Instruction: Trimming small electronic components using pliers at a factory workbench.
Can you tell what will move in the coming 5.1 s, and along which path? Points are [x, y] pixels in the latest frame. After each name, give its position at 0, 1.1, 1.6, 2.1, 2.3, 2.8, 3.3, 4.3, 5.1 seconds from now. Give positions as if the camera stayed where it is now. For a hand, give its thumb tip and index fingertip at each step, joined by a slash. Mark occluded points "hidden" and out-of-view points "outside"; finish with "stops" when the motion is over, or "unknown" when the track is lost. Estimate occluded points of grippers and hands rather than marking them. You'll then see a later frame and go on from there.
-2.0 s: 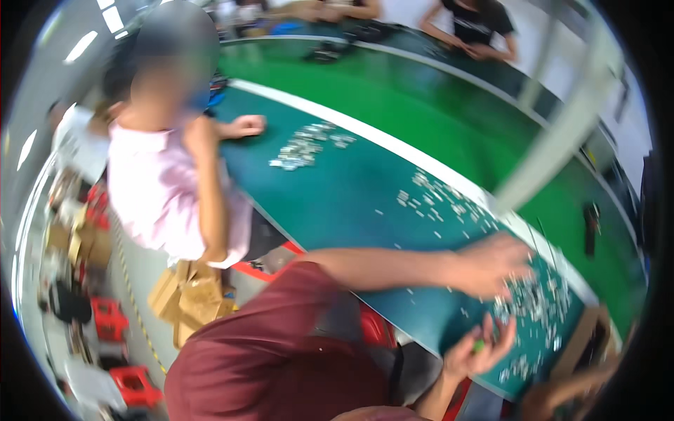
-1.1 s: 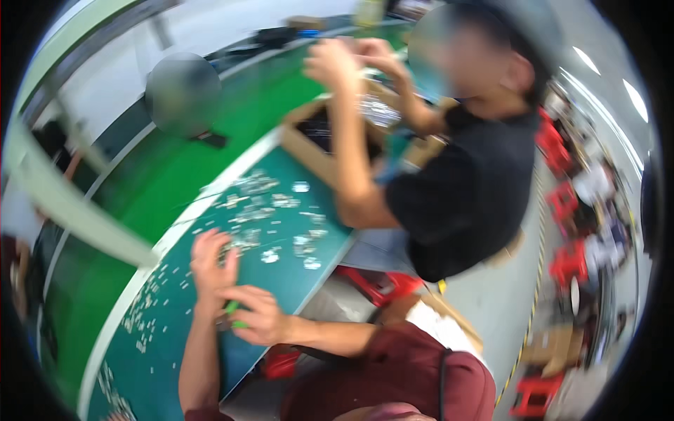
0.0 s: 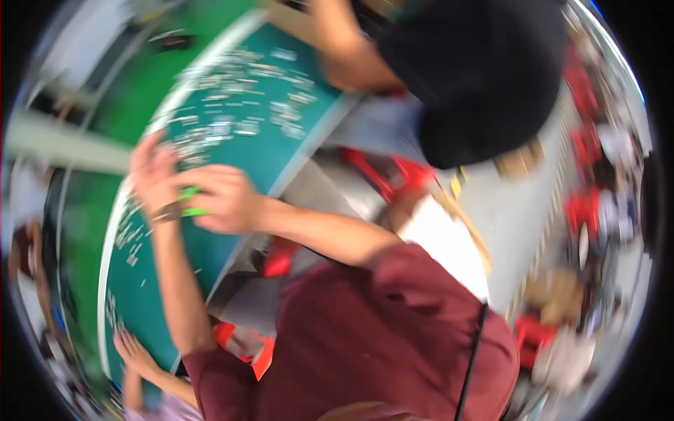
green-handled cutting pliers: [183, 205] [165, 190] [165, 212] [198, 248] [189, 277] [177, 292] [181, 289] hidden [204, 309]
small silver electronic component: hidden hidden hidden [206, 275] [201, 298] [198, 313] hidden hidden [205, 337]
left hand: [172, 148]/[165, 132] [161, 190]/[159, 182] [164, 217]/[162, 208] [202, 280]/[203, 276] [197, 302]/[201, 298] [191, 319]/[197, 310] [193, 309]/[202, 299] [210, 319]/[202, 308] [212, 343]/[196, 332]
right hand: [202, 214]/[193, 201] [183, 207]/[185, 192] [185, 225]/[185, 213] [210, 269]/[204, 264] [205, 293]/[200, 284] [194, 307]/[187, 293] [192, 300]/[185, 290] [206, 309]/[203, 303] [218, 327]/[205, 325]

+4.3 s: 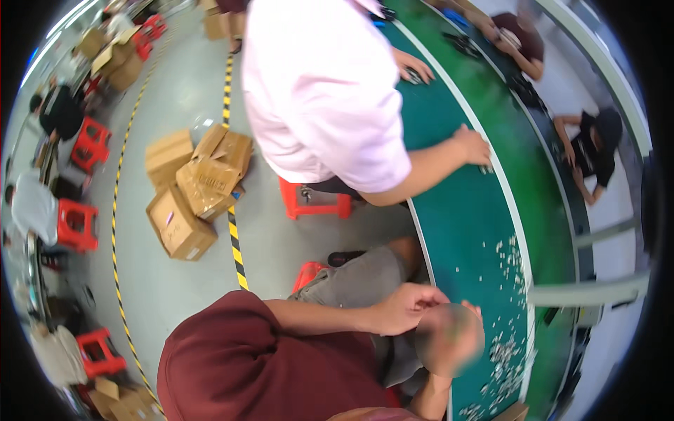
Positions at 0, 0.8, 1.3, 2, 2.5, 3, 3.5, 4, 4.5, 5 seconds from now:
green-handled cutting pliers: hidden [458, 332] [471, 337] [470, 332] [464, 343] [461, 344] [448, 330] [442, 327] [440, 326] [436, 330]
small silver electronic component: hidden [439, 308] [457, 310] [446, 315] [442, 323] [445, 323] [446, 294] [444, 304] stops
left hand: [439, 313]/[447, 308] [433, 315]/[444, 297] [453, 317]/[455, 307] [437, 318]/[451, 304] [435, 332]/[444, 312] [437, 326]/[446, 313] [435, 299]/[440, 283] [432, 315]/[439, 292] [433, 318]/[441, 298] [435, 322]/[447, 303]
right hand: [446, 314]/[452, 316] [436, 326]/[446, 317] [450, 321]/[460, 319] [443, 324]/[453, 312] [439, 332]/[454, 324] [442, 329]/[454, 324] [443, 335]/[451, 330] [439, 339]/[448, 330] [439, 340]/[449, 335] [429, 341]/[440, 338]

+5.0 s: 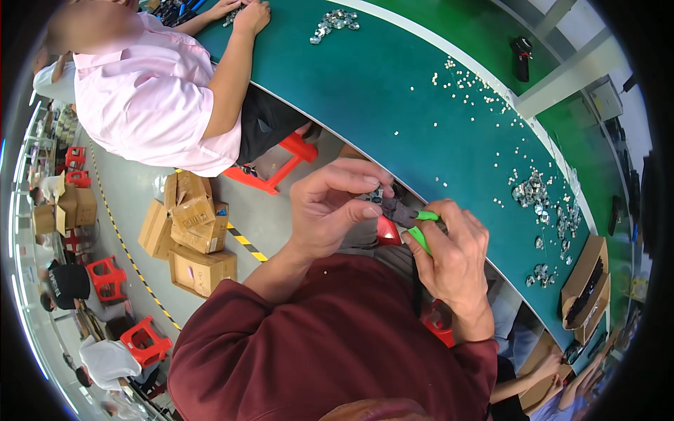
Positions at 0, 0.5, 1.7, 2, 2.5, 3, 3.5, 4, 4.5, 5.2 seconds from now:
green-handled cutting pliers: [411, 220] [405, 223] [398, 229] [501, 238] [504, 195] [484, 191] [500, 178] [505, 161] [501, 150] [497, 158]
small silver electronic component: [375, 195] [369, 197] [359, 204] [326, 171] [351, 99] hidden hidden hidden hidden hidden
small silver electronic component: hidden hidden hidden hidden hidden hidden hidden [504, 113] [471, 113] [450, 136]
left hand: [375, 216]/[371, 186] [371, 218]/[367, 189] [357, 221]/[353, 197] [331, 191]/[323, 169] [354, 108]/[344, 96] [377, 45]/[378, 37] [506, 178]/[517, 174] [500, 111]/[507, 110] [472, 118]/[477, 109] [448, 139]/[453, 123]
right hand: [410, 237]/[421, 227] [408, 237]/[418, 230] [408, 242]/[410, 232] [467, 227]/[468, 214] [497, 203]/[499, 196] [480, 207]/[491, 198] [490, 193]/[505, 189] [496, 178]/[500, 175] [492, 170]/[493, 170] [491, 175]/[489, 177]

